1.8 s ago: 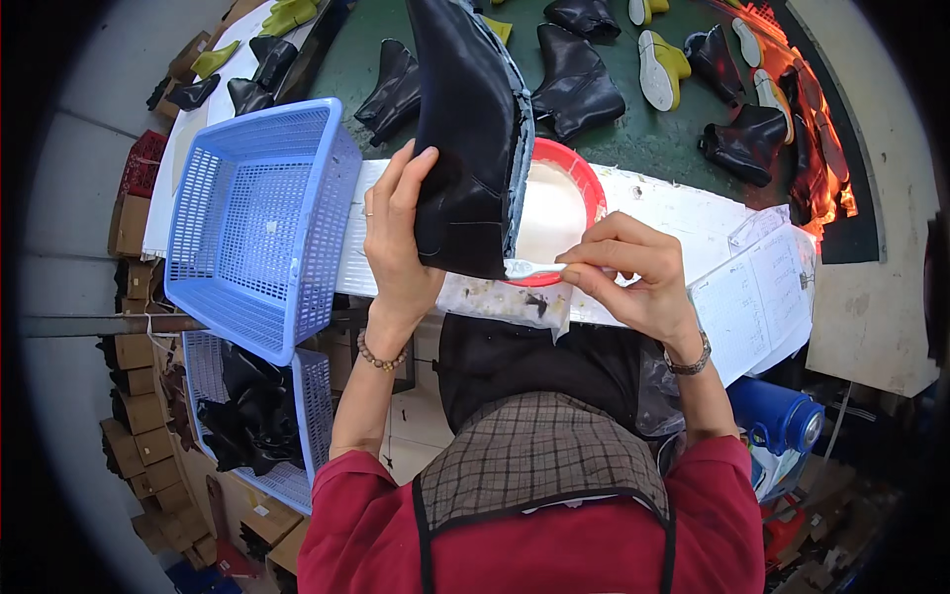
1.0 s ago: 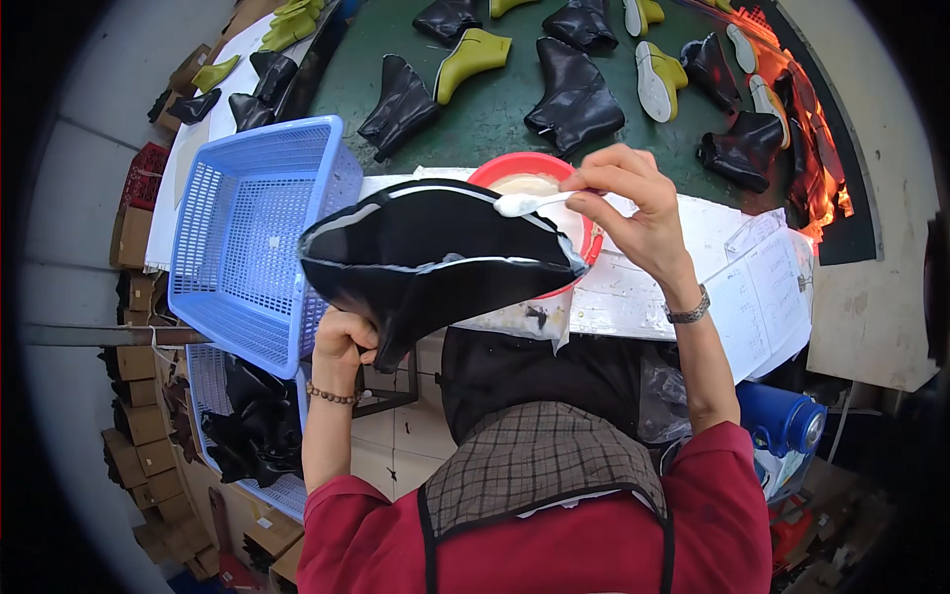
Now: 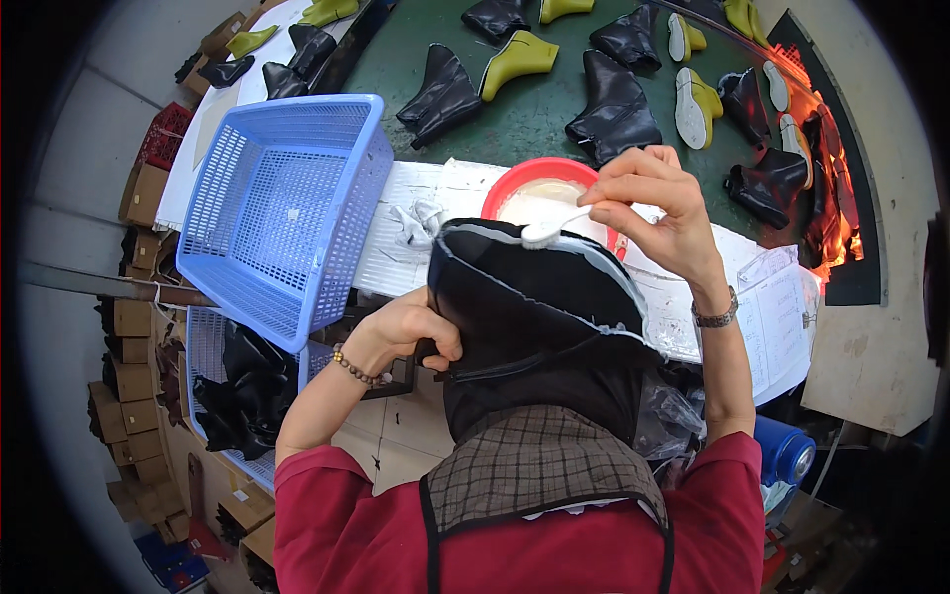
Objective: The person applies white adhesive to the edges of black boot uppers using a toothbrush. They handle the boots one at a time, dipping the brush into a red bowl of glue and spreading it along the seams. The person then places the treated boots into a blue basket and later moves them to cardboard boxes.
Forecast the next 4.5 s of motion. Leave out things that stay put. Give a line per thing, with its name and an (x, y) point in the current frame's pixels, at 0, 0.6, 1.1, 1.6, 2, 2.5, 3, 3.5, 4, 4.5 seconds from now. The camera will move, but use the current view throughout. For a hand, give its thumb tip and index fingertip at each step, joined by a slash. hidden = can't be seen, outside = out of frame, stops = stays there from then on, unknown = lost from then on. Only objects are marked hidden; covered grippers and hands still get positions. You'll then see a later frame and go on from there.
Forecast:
white and purple toothbrush: (567, 220) (608, 219) (668, 198) (662, 209) (661, 197) (680, 189) (671, 191) stops
black boot upper: (531, 297) (490, 261) (381, 17) (403, 29) (424, 33) stops
black boot upper: hidden hidden hidden hidden hidden (224, 399) (245, 383) (241, 359) (262, 355) (262, 355)
left hand: (449, 353)/(479, 334) (411, 330)/(452, 303) (358, 33)/(364, 41) (384, 43)/(368, 53) (450, 66)/(451, 57) (226, 298)/(236, 294) (249, 389)/(219, 389) (213, 377)/(219, 388) (232, 423)/(237, 426) (257, 450)/(245, 448)
right hand: (597, 219)/(595, 205) (621, 222)/(621, 209) (667, 213)/(662, 214) (656, 225)/(657, 224) (656, 215)/(656, 211) (665, 210)/(672, 196) (659, 210)/(665, 201) stops

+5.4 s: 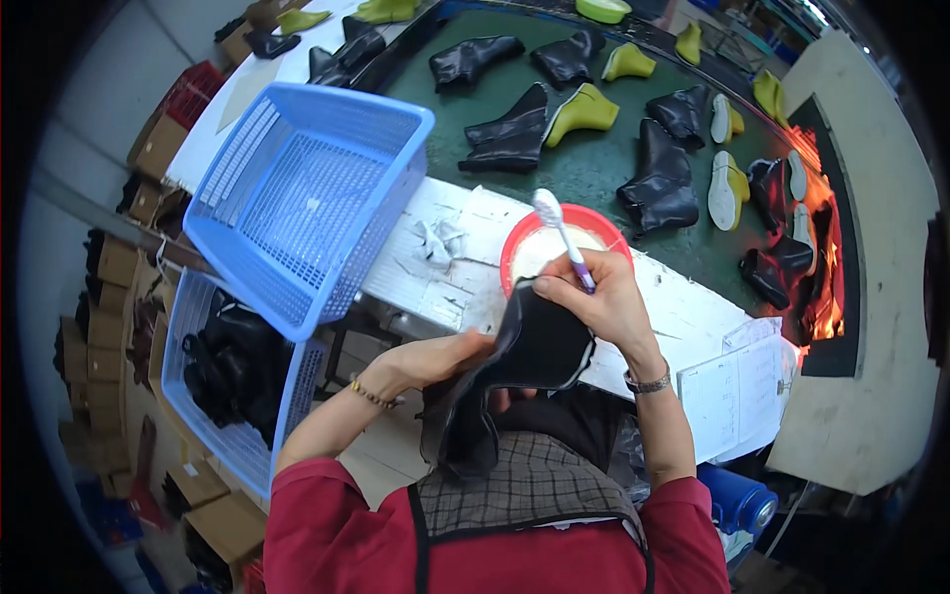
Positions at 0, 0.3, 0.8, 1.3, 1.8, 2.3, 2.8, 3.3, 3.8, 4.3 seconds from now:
white and purple toothbrush: (567, 241) (598, 258) (618, 278) (608, 276) (602, 206) (499, 261) (500, 296) (608, 263) (624, 264) (602, 285)
black boot upper: (508, 371) (500, 361) (494, 310) (500, 269) (492, 255) (476, 230) (505, 206) (490, 215) (539, 266) (533, 253)
left hand: (499, 362)/(527, 356) (495, 385)/(502, 341) (494, 311)/(488, 301) (506, 267)/(503, 251) (494, 266)/(491, 237) (471, 215)/(460, 176) (493, 305)/(460, 186) (488, 300)/(458, 209) (495, 345)/(512, 261) (499, 324)/(514, 239)
right hand: (539, 290)/(545, 285) (597, 282)/(608, 274) (635, 292)/(636, 281) (621, 292)/(627, 273) (594, 236)/(596, 218) (512, 266)/(501, 247) (501, 302)/(494, 265) (617, 277)/(625, 268) (641, 277)/(643, 270) (617, 298)/(620, 284)

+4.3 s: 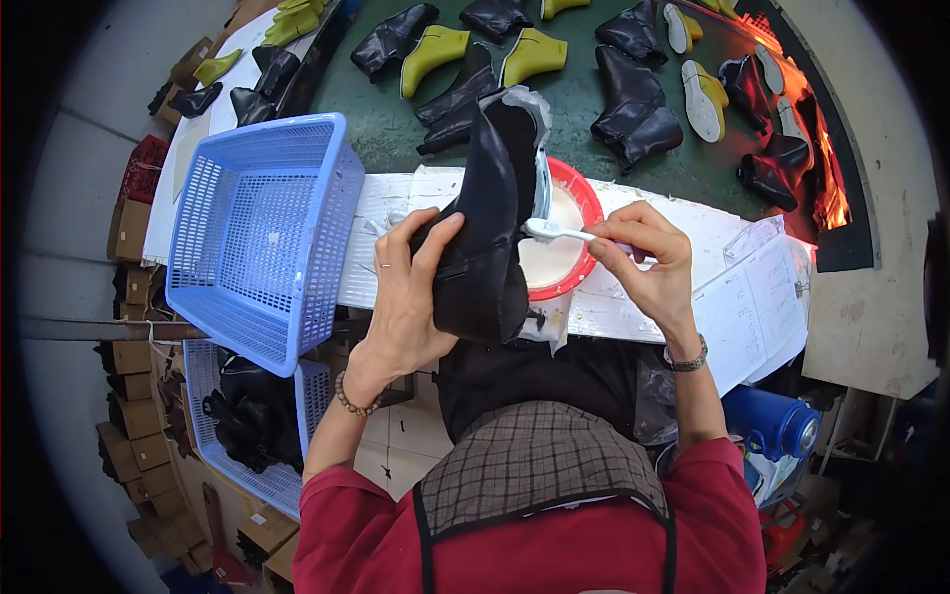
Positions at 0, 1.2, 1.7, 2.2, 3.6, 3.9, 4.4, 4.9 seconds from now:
white and purple toothbrush: (573, 235) (549, 250) (555, 223) (531, 285) (540, 193) (511, 192) (567, 112) (614, 215)
black boot upper: (490, 220) (477, 172) (468, 181) (454, 169) (443, 266) (482, 277) (444, 226) (368, 70)
left hand: (475, 307)/(454, 216) (462, 262)/(439, 170) (461, 270)/(428, 180) (443, 242)/(412, 170) (356, 350)/(357, 235) (386, 342)/(444, 273) (393, 310)/(430, 244) (391, 108)/(358, 80)
right hand: (594, 245)/(593, 229) (577, 263)/(573, 244) (581, 231)/(583, 208) (560, 292)/(556, 274) (561, 197)/(558, 180) (548, 194)/(540, 173) (594, 113)/(585, 109) (630, 197)/(629, 220)

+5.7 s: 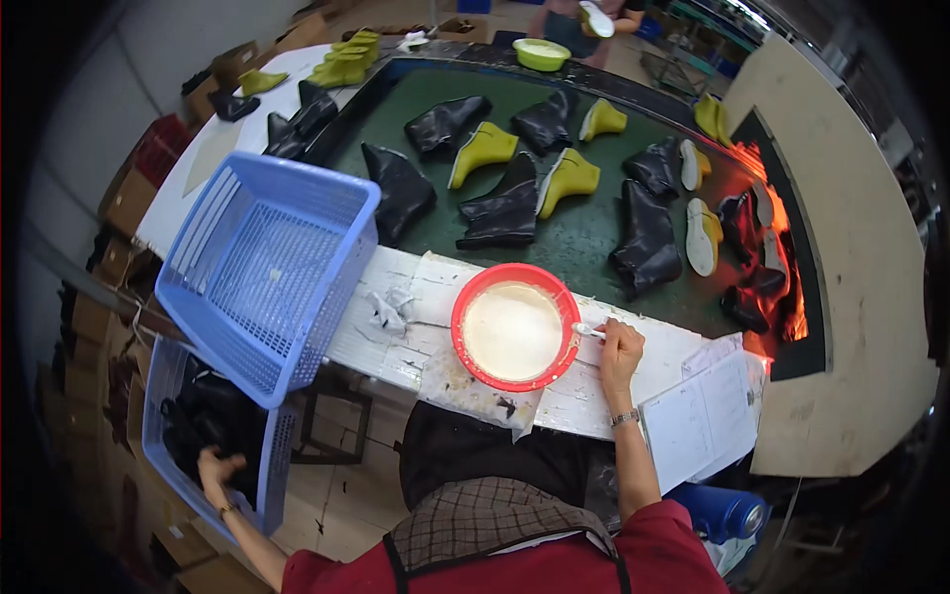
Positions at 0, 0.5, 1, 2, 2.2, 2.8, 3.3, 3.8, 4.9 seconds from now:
white and purple toothbrush: (594, 331) (645, 277) (534, 305) (536, 325) (542, 334) (546, 334) (567, 329) (518, 331) (518, 341)
black boot upper: (223, 434) (190, 407) (457, 416) (442, 364) (433, 371) (397, 312) (400, 311) (437, 313) (456, 269)
left hand: (236, 463)/(212, 447) (174, 442)/(153, 414) (432, 448)/(450, 394) (442, 322)/(444, 307) (441, 329)/(442, 307) (406, 312)/(370, 266) (371, 363)/(380, 301) (401, 372)/(400, 317) (423, 312)/(422, 263)
right hand: (610, 321)/(600, 334) (634, 295)/(616, 311) (501, 360)/(514, 356) (557, 333)/(561, 320) (559, 341)/(563, 327) (561, 333)/(567, 330) (581, 337)/(587, 335) (536, 339)/(539, 329) (544, 352)/(542, 347)

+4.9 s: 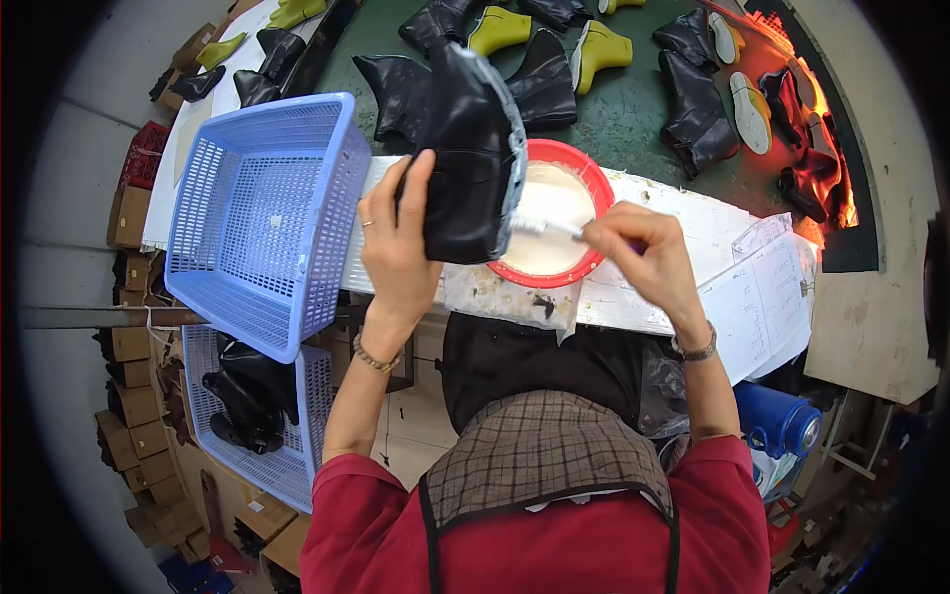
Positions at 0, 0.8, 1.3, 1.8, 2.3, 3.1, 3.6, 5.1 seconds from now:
white and purple toothbrush: (558, 230) (583, 216) (571, 206) (527, 170) (622, 220) (657, 217) (653, 196) (603, 218)
black boot upper: (469, 156) (430, 249) (498, 275) (530, 282) (336, 14) (373, 23) stops
black boot upper: hidden hidden hidden hidden hidden (201, 406) (243, 428) (496, 314)
left hand: (439, 214)/(423, 156) (369, 305)/(373, 272) (419, 319)/(430, 303) (449, 330)/(479, 307) (317, 42)/(320, 44) (230, 57)/(237, 51) (249, 418)/(246, 433) (500, 315)/(494, 297)
right hand: (591, 240)/(588, 235) (605, 226)/(610, 208) (603, 202)/(604, 189) (564, 170)/(563, 158) (647, 205)/(640, 226) (669, 202)/(655, 230) (659, 184)/(643, 207) (621, 217)/(626, 209)

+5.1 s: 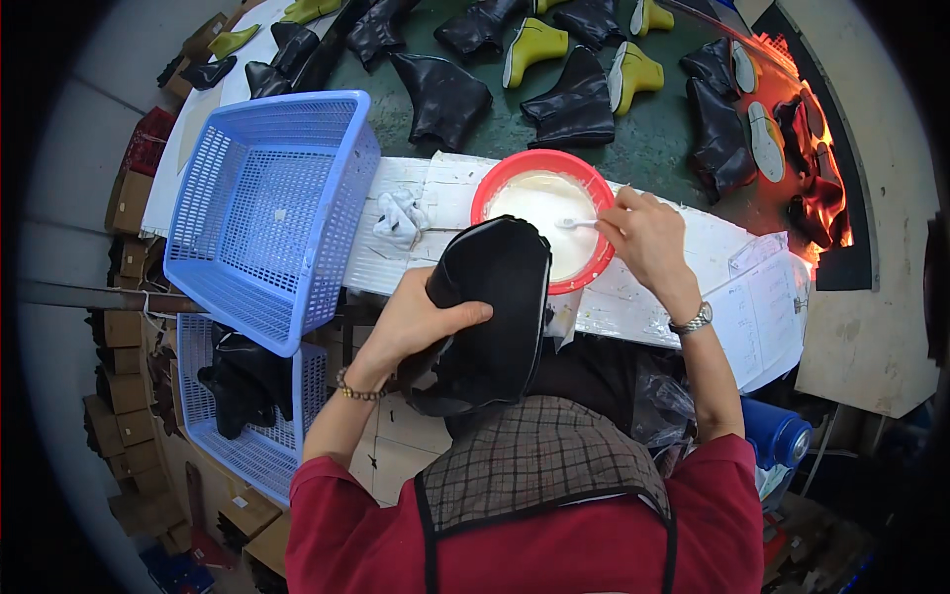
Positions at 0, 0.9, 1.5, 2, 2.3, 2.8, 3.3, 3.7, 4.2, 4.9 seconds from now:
white and purple toothbrush: (588, 224) (563, 216) (450, 275) (577, 195) (593, 197) (567, 216) (558, 225) (547, 224) (574, 214) (536, 168)
black boot upper: (482, 315) (463, 307) (428, 159) (425, 172) (467, 194) (459, 186) (464, 139) (449, 113) (392, 197) (452, 261)
left hand: (485, 313)/(481, 296) (466, 291)/(472, 257) (430, 189)/(395, 134) (436, 252)/(383, 176) (448, 282)/(428, 200) (451, 278)/(407, 198) (466, 228)/(423, 160) (466, 192)/(416, 136) (354, 284)/(362, 232) (355, 326)/(394, 268)
right hand: (605, 223)/(611, 215) (582, 217)/(584, 207) (457, 276)/(449, 235) (590, 213)/(595, 194) (611, 210)/(613, 202) (590, 230)/(591, 214) (582, 237)/(582, 221) (578, 233)/(580, 216) (591, 217)/(594, 213) (571, 175)/(568, 161)

